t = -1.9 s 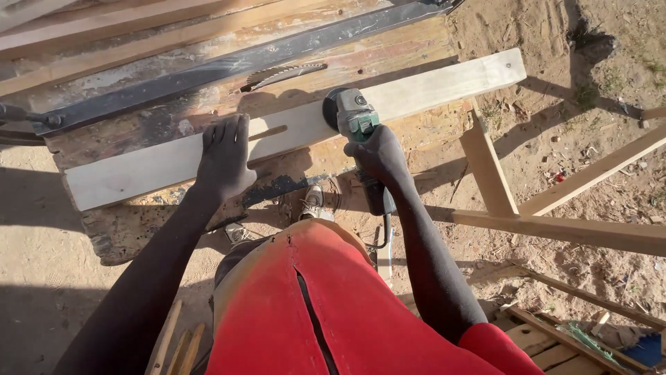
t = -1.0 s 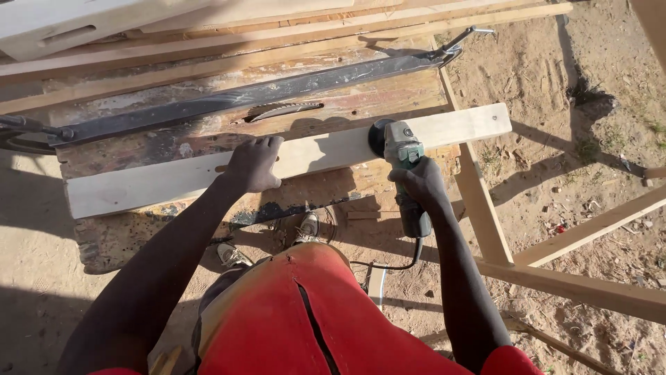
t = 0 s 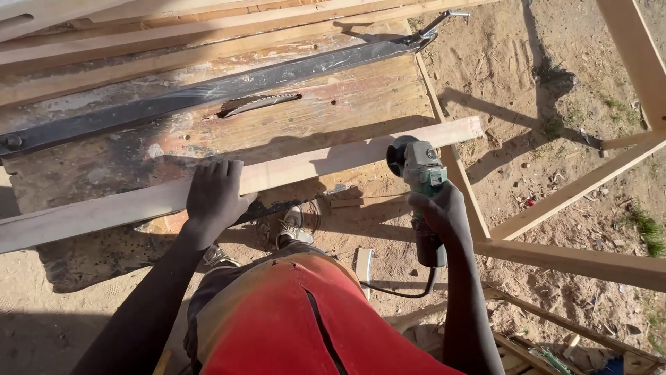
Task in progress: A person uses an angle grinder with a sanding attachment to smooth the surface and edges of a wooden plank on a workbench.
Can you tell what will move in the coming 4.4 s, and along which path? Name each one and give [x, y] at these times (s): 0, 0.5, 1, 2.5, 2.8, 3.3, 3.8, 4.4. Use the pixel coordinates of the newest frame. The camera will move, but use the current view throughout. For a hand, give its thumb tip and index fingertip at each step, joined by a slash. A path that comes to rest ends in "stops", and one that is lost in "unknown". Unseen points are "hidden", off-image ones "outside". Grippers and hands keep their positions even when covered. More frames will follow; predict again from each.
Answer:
pale wooden plank with a slot: [224, 184] [196, 187] [174, 189] [151, 178] [159, 177] [162, 182] [173, 190] [174, 189]
green and grey angle grinder: [426, 190] [383, 178] [389, 173] [412, 157] [325, 166] [430, 160] [349, 181] [316, 176]
left hand: [251, 194]/[238, 168] [195, 206]/[179, 176] [178, 208]/[171, 178] [182, 187]/[174, 155] [184, 189]/[175, 155] [193, 202]/[165, 180] [197, 207]/[176, 173] [192, 207]/[176, 175]
right hand: [405, 199]/[418, 203] [367, 193]/[379, 199] [376, 191]/[389, 189] [392, 172]/[402, 168] [311, 186]/[325, 177] [415, 170]/[422, 172] [339, 198]/[355, 199] [308, 196]/[319, 193]

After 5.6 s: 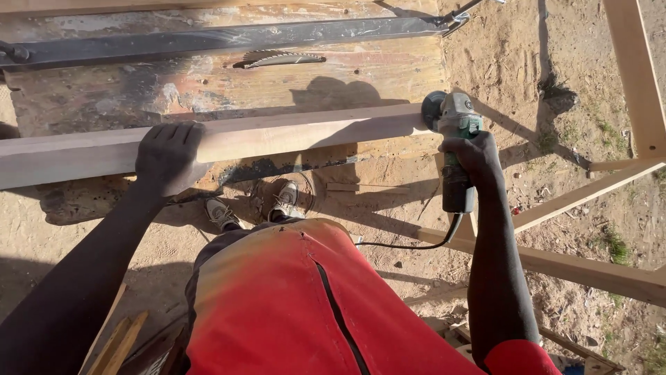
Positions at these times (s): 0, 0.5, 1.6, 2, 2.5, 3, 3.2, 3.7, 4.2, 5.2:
pale wooden plank with a slot: [182, 146] [202, 130] [217, 129] [217, 129] [218, 127] [215, 128] [215, 128] [215, 128] [209, 129] [216, 123]
green and grey angle grinder: [459, 141] [384, 136] [486, 128] [485, 133] [476, 136] [480, 134] [472, 135] [443, 136] [451, 131] [390, 122]
left hand: [195, 134]/[198, 132] [209, 150]/[193, 120] [214, 153]/[198, 122] [222, 152]/[202, 116] [223, 151]/[203, 113] [217, 151]/[202, 116] [211, 150]/[204, 112] [217, 149]/[206, 110] [224, 150]/[203, 112] [208, 141]/[204, 107]
right hand: [438, 150]/[446, 154] [372, 152]/[385, 153] [472, 137]/[473, 137] [470, 145]/[473, 142] [461, 147]/[462, 144] [465, 145]/[471, 146] [458, 148]/[460, 145] [431, 152]/[440, 151] [433, 144]/[437, 140] [380, 140]/[389, 137]

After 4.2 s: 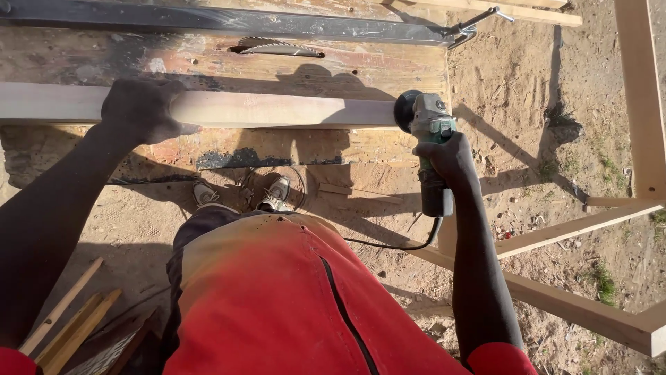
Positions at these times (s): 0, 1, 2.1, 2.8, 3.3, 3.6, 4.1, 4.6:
pale wooden plank with a slot: [185, 107] [195, 103] [196, 99] [178, 99] [184, 102] [176, 107] [193, 114] [181, 112]
green and grey angle grinder: [434, 141] [371, 123] [424, 136] [366, 124] [315, 125] [410, 148] [298, 134] [373, 156]
left hand: [198, 131]/[182, 89] [183, 121]/[184, 85] [142, 125]/[126, 59] [125, 120]/[100, 80] [114, 113]/[107, 86] [103, 116]/[112, 89] [110, 87]/[102, 94] [107, 88]/[105, 94]
right hand: [414, 152]/[420, 149] [358, 141]/[368, 139] [409, 146]/[415, 141] [347, 135]/[353, 132] [299, 141]/[308, 142] [391, 154]/[403, 152] [287, 154]/[302, 154] [352, 167]/[360, 162]

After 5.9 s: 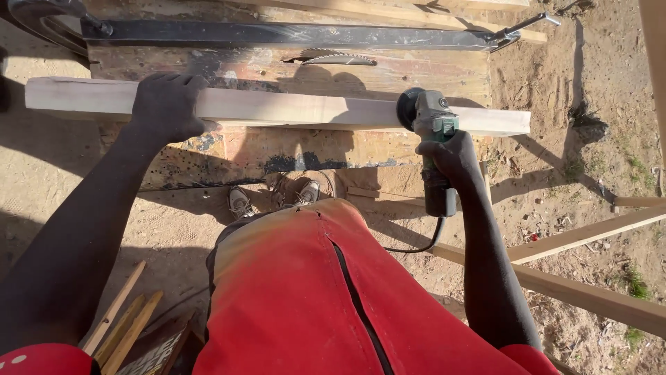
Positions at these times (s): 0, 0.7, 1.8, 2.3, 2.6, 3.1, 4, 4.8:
green and grey angle grinder: [436, 140] [375, 136] [420, 142] [364, 144] [436, 146] [355, 139] [356, 126] [420, 146]
left hand: [207, 125]/[202, 87] [216, 126]/[187, 99] [211, 127]/[182, 101] [211, 128]/[191, 102] [213, 129]/[194, 102] [203, 128]/[198, 96] [207, 105]/[185, 87] [208, 132]/[197, 102]
right hand: [420, 153]/[428, 153] [363, 156]/[381, 157] [402, 151]/[410, 151] [352, 163]/[368, 160] [419, 155]/[426, 154] [337, 160]/[350, 154] [340, 146]/[356, 130] [396, 158]/[408, 160]

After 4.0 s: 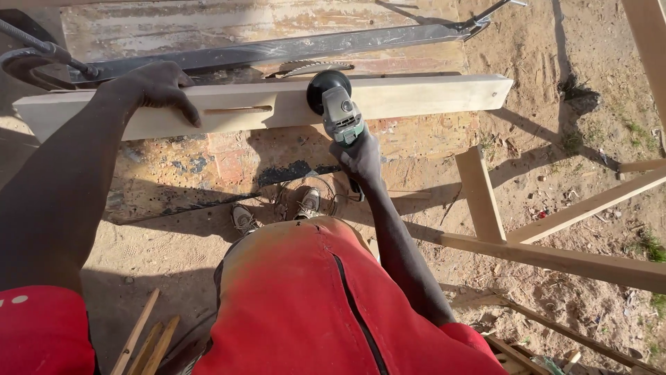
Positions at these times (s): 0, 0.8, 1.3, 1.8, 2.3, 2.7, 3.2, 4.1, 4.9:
pale wooden plank with a slot: [266, 105] [260, 121] [265, 121] [313, 121] [315, 119] [316, 120] [315, 124] [300, 129] [292, 136]
green and grey angle grinder: [344, 125] [408, 137] [406, 135] [394, 136] [387, 138] [388, 131] [366, 145] [391, 139] [429, 148]
left hand: [199, 122]/[176, 108] [203, 148]/[189, 121] [201, 146]/[194, 118] [243, 146]/[240, 120] [182, 151]/[175, 116] [185, 152]/[179, 111] [186, 153]/[177, 125] [184, 154]/[175, 124] [170, 158]/[173, 132]
right hand: [331, 146]/[345, 129] [386, 151]/[399, 152] [383, 149]/[395, 150] [375, 152]/[386, 148] [369, 151]/[382, 150] [373, 147]/[383, 143] [356, 162]/[367, 161] [378, 150]/[382, 150] [413, 159]/[417, 155]

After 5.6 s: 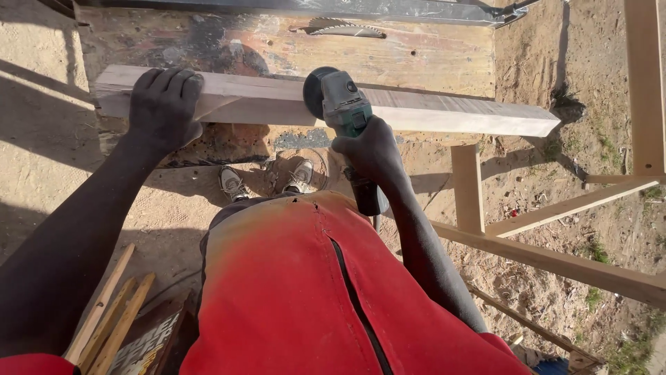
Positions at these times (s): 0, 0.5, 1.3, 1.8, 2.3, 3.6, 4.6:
pale wooden plank with a slot: [325, 105] [320, 105] [349, 92] [356, 90] [350, 90] [345, 78] [351, 86]
green and grey angle grinder: [350, 125] [381, 142] [411, 126] [415, 118] [354, 103] [421, 115] [375, 123]
left hand: [183, 107]/[194, 82] [189, 113]/[189, 82] [207, 101]/[202, 65] [180, 99]/[173, 54] [188, 100]/[171, 57] [176, 81]/[160, 57] [181, 96]/[172, 58]
right hand: [339, 147]/[348, 146] [365, 158]/[372, 154] [389, 139]/[398, 140] [397, 130]/[408, 131] [334, 118]/[349, 116] [401, 127]/[409, 128] [352, 137]/[365, 136]

